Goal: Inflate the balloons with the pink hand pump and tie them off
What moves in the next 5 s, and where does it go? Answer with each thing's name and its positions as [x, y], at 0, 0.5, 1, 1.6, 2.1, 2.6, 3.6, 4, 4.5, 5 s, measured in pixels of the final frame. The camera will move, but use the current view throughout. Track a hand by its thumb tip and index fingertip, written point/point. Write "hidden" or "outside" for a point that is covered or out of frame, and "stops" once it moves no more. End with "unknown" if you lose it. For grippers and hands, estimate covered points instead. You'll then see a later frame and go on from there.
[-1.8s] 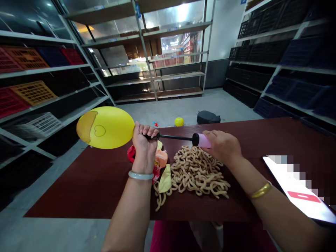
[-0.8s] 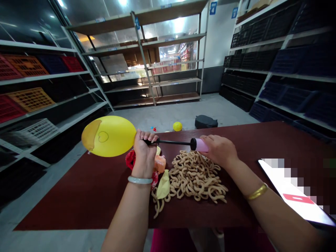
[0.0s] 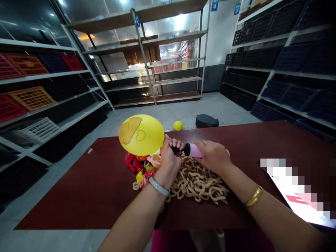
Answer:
yellow balloon with cartoon print: [142, 135] [96, 138] [138, 137] [98, 135] [135, 137] [94, 137] [100, 137] [134, 136] [120, 138] [125, 136]
pink hand pump: [200, 151] [205, 146] [201, 152] [204, 147] [200, 152] [204, 146] [205, 146] [201, 151] stops
left hand: [168, 134]/[171, 145] [135, 127]/[137, 140] [168, 135]/[174, 145] [137, 128]/[140, 140] [169, 134]/[171, 146] [137, 128]/[138, 139] [141, 128]/[143, 139] [163, 133]/[168, 143] [152, 130]/[153, 141] [161, 132]/[165, 143]
right hand: [194, 156]/[196, 145] [199, 151]/[202, 139] [194, 155]/[196, 144] [197, 153]/[201, 139] [193, 156]/[194, 143] [199, 151]/[202, 138] [200, 151]/[202, 139] [195, 155]/[196, 143] stops

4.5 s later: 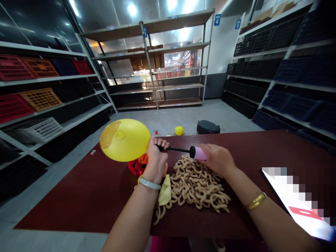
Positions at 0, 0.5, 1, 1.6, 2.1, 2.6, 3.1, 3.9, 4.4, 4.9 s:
yellow balloon with cartoon print: [125, 140] [131, 138] [135, 138] [130, 138] [135, 138] [136, 139] [137, 140] [135, 140] [128, 137] [135, 131]
pink hand pump: [203, 153] [204, 155] [201, 155] [203, 155] [202, 155] [205, 154] [199, 158] [202, 157] [203, 157] [224, 153]
left hand: [157, 134]/[156, 145] [165, 136]/[168, 147] [163, 135]/[164, 146] stops
right hand: [198, 158]/[200, 147] [197, 159]/[199, 148] [197, 159]/[199, 149] [198, 159]/[200, 147] [197, 159]/[199, 148] [199, 158]/[201, 146] [195, 161]/[197, 150] [195, 160]/[197, 146] [197, 160]/[192, 145] [214, 153]/[217, 141]

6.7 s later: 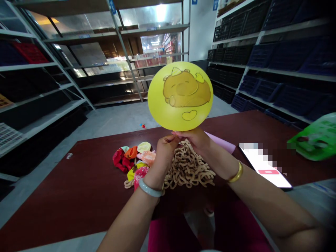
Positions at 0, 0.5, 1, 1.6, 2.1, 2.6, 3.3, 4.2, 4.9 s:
yellow balloon with cartoon print: [180, 96] [176, 102] [181, 97] [162, 94] [165, 101] [161, 109] [165, 107] [165, 109] [170, 112]
tan elastic band: hidden hidden hidden [189, 141] [190, 135] hidden hidden [165, 134] [171, 139]
left hand: [182, 136]/[182, 139] [180, 142]/[180, 139] [185, 139]/[185, 144] [170, 132]/[168, 136] [168, 132]/[166, 133] [168, 131]/[167, 132] [170, 136]/[168, 136] [169, 135]/[166, 135] [170, 134]/[173, 138]

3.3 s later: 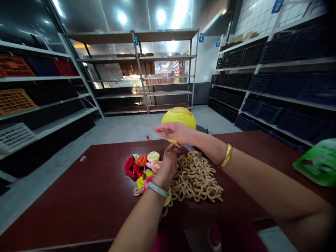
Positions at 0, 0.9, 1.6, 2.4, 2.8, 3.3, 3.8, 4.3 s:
yellow balloon with cartoon print: [179, 120] [180, 122] [184, 125] [183, 129] [183, 125] [185, 122] [182, 125] [187, 131]
tan elastic band: hidden [178, 144] [183, 149] [186, 147] [187, 146] [187, 148] [187, 148] [199, 142]
left hand: [181, 147]/[179, 146] [182, 146]/[179, 145] [182, 144]/[183, 149] [186, 146]/[189, 150] [187, 146]/[188, 151] [187, 146]/[188, 149] [187, 147]/[188, 150] [196, 150]/[195, 157]
right hand: [163, 135]/[156, 133] [180, 147]/[178, 147] [187, 147]/[183, 149] [189, 145]/[190, 147] [191, 145]/[191, 146] [190, 146]/[189, 147] [190, 145]/[189, 144] [203, 136]/[202, 138]

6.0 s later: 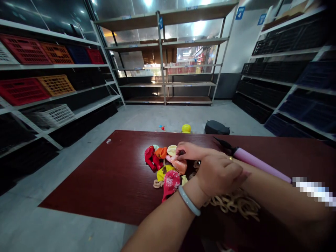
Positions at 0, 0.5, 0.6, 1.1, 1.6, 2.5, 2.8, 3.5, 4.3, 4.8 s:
pink hand pump: [253, 161] [253, 161] [253, 161] [253, 161] [232, 146] [227, 157] [228, 157] [223, 162] [234, 161] [238, 160]
peach balloon: [179, 165] [204, 131] [208, 131] [209, 136] [182, 135] [188, 138] [193, 141] [185, 145] [179, 144] [161, 134]
right hand: [182, 143]/[183, 143] [206, 127]/[206, 127] [211, 126]/[211, 126] [231, 140]/[232, 133] [222, 150]/[225, 136] [215, 158]/[218, 146] [216, 159]/[217, 146] [212, 165]/[212, 150] [223, 165]/[219, 150] [232, 164]/[227, 152]

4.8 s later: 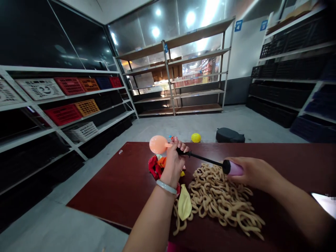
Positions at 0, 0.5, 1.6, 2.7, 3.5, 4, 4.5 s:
pink hand pump: [238, 169] [239, 170] [229, 169] [222, 169] [227, 168] [218, 168] [228, 162]
peach balloon: [159, 145] [168, 147] [163, 146] [165, 150] [162, 144] [156, 144] [142, 144]
left hand: [179, 137]/[178, 141] [192, 143]/[190, 138] [179, 141]/[187, 154] [183, 145]/[192, 157] [184, 141]/[189, 149] [179, 138]/[183, 154] [172, 141]/[170, 135]
right hand: [232, 173]/[225, 161] [229, 175]/[223, 162] [219, 173]/[223, 164] [209, 173]/[217, 166] [215, 171]/[222, 163] [208, 174]/[212, 166] [216, 168]/[221, 159]

